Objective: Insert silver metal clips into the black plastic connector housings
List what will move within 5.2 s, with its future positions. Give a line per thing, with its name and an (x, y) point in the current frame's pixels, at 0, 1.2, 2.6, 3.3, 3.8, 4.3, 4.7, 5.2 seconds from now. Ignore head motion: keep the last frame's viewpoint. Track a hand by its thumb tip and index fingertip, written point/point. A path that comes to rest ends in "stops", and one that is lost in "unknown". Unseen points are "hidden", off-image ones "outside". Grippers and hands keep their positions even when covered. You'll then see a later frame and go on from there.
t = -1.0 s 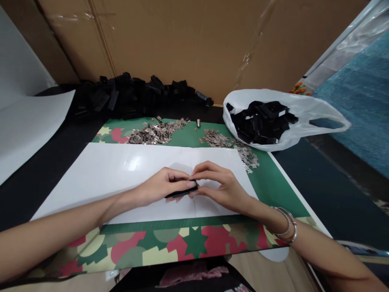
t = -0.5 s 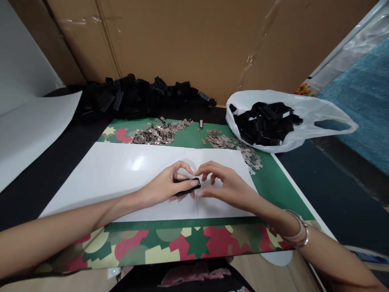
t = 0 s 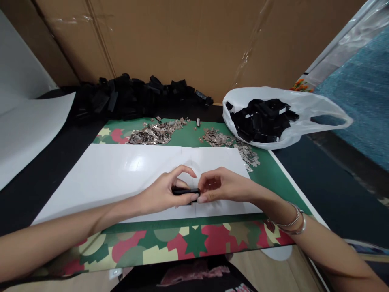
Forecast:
black plastic connector housing: (186, 192) (187, 185) (188, 184) (186, 181) (185, 182) (185, 184) (181, 181) (187, 193)
left hand: (197, 195)/(195, 179) (195, 181)/(197, 173) (198, 178)/(195, 197) (194, 174)/(192, 192) (195, 177)/(190, 193) (198, 181)/(190, 194) (191, 176)/(186, 193) (201, 195)/(193, 204)
right hand: (200, 202)/(202, 197) (198, 186)/(200, 183) (200, 188)/(198, 172) (221, 155)/(252, 198) (215, 160)/(223, 197) (206, 164)/(198, 186) (209, 163)/(199, 186) (204, 175)/(199, 166)

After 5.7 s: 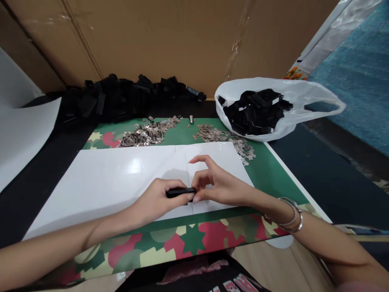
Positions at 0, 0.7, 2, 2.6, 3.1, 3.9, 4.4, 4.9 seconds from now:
black plastic connector housing: (181, 192) (182, 194) (185, 202) (184, 200) (187, 189) hidden hidden hidden
left hand: (193, 196)/(189, 203) (193, 195)/(189, 201) (192, 206)/(192, 204) (191, 203)/(192, 202) (194, 193)/(193, 180) (186, 187)/(189, 181) (186, 184)/(187, 187) (186, 184)/(192, 185)
right hand: (191, 201)/(190, 167) (197, 215)/(191, 171) (196, 217)/(219, 207) (192, 214)/(219, 205) (197, 189)/(210, 194) (259, 99)/(271, 87) (236, 149)/(172, 140) (206, 169)/(157, 155)

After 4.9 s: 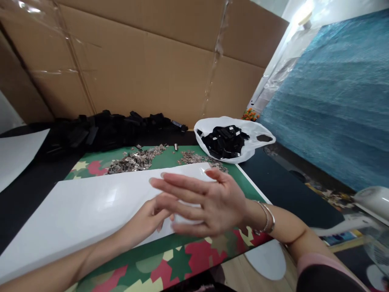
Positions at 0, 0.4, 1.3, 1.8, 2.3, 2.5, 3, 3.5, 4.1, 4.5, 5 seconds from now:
black plastic connector housing: hidden hidden hidden (111, 107) (28, 167) (46, 171) (139, 206) (156, 192) (145, 197) (129, 214) (129, 214)
black plastic connector housing: hidden hidden hidden hidden (22, 171) (40, 210) stops
black plastic connector housing: hidden hidden hidden hidden (63, 203) (72, 189) stops
large white label sheet: (115, 208) (115, 208) (115, 208) (115, 208) (115, 208) (115, 208) (115, 208) (115, 208) (115, 208) (147, 212) (148, 214)
left hand: (176, 204)/(181, 205) (172, 217)/(179, 208) (170, 224)/(179, 212) (170, 226)/(180, 214) (170, 227)/(179, 215) (171, 228)/(180, 215) (174, 249)/(184, 234) (159, 199)/(160, 188) (149, 184)/(154, 180) (172, 173)/(170, 165) (176, 170)/(171, 175)
right hand: (190, 184)/(156, 176) (155, 127)/(150, 120) (133, 128)/(133, 123) (121, 117)/(111, 102) (32, 191)/(11, 169) (51, 182)/(44, 175) (146, 191)/(156, 202) (168, 176)/(163, 181) (175, 178)/(168, 165) (171, 175)/(165, 164) (182, 174)/(184, 179)

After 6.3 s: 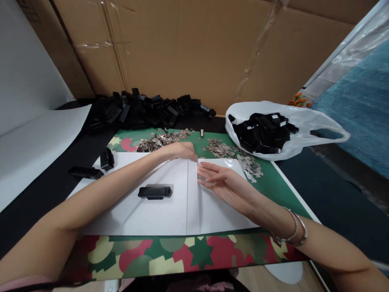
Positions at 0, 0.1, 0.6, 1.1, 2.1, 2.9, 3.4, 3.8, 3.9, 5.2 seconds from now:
black plastic connector housing: (154, 192) (154, 192) (154, 192) (154, 192) (154, 192) (154, 192) (165, 193) (196, 190) (196, 189) (203, 186)
small white label strip: hidden hidden hidden (193, 168) (195, 170) (220, 165) (217, 187) (212, 198) stops
large white label sheet: (167, 202) (167, 202) (166, 204) (167, 204) (169, 202) (182, 196) stops
left hand: (196, 162)/(190, 161) (197, 161)/(190, 162) (195, 163)/(190, 164) (196, 164)/(190, 165) (195, 165)/(192, 167) (190, 139)/(176, 131) (165, 197)/(169, 190) (199, 198)/(200, 178) (198, 199)/(203, 182) (196, 202)/(208, 189)
right hand: (207, 181)/(202, 163) (206, 180)/(202, 162) (199, 172)/(199, 161) (193, 171)/(196, 170) (197, 174)/(200, 170) (227, 164)/(225, 161) (221, 183)/(219, 181) (210, 189)/(208, 192) (210, 188)/(206, 187) (206, 190)/(215, 183)

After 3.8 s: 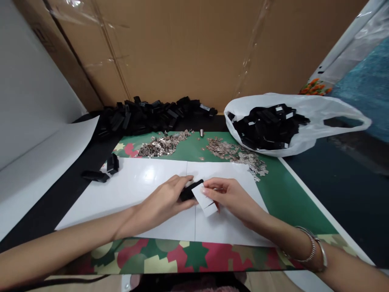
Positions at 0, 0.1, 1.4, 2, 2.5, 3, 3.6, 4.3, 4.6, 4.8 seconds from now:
black plastic connector housing: (191, 191) (190, 190) (197, 187) (186, 183) (186, 183) (188, 185) hidden hidden hidden hidden
black plastic connector housing: (95, 176) (95, 176) hidden hidden (97, 175) (148, 196) (181, 192) (184, 196) (184, 196) (183, 192)
small white label strip: (205, 199) (205, 198) (204, 199) (223, 170) (218, 165) (209, 178) (197, 195) (195, 206) (195, 208) (194, 209)
left hand: (194, 199)/(195, 179) (192, 200)/(197, 182) (190, 203)/(201, 190) (139, 175)/(141, 163) (101, 177)/(102, 169) (153, 185)/(150, 207) (181, 183)/(190, 174) (186, 188)/(194, 180) (188, 193)/(194, 182) (191, 200)/(191, 179)
right hand: (202, 190)/(201, 193) (202, 189)/(200, 188) (199, 191)/(210, 183) (226, 168)/(226, 157) (222, 170)/(218, 155) (192, 183)/(197, 185) (197, 191)/(202, 178) (196, 198)/(198, 185) stops

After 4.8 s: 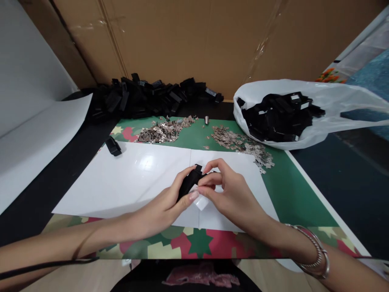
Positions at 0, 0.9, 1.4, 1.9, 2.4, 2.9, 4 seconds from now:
black plastic connector housing: hidden (215, 170) (219, 183) stops
black plastic connector housing: (190, 182) (195, 171) (205, 168) stops
black plastic connector housing: (113, 146) (113, 146) (121, 152) (143, 149) (192, 181) (194, 187) (191, 188)
small white label strip: (199, 199) (223, 181) (236, 171) (222, 178) (204, 187) (200, 190) (207, 181)
left hand: (198, 190)/(196, 168) (195, 182)/(194, 166) (121, 140)/(125, 140) (146, 154)/(146, 154) (196, 169)/(205, 173) (197, 173)/(208, 181) (196, 174)/(201, 183)
right hand: (200, 187)/(205, 175) (215, 177)/(228, 183) (234, 168)/(230, 161) (217, 175)/(207, 150) (215, 185)/(214, 144) (215, 186)/(213, 161) (215, 178)/(206, 173)

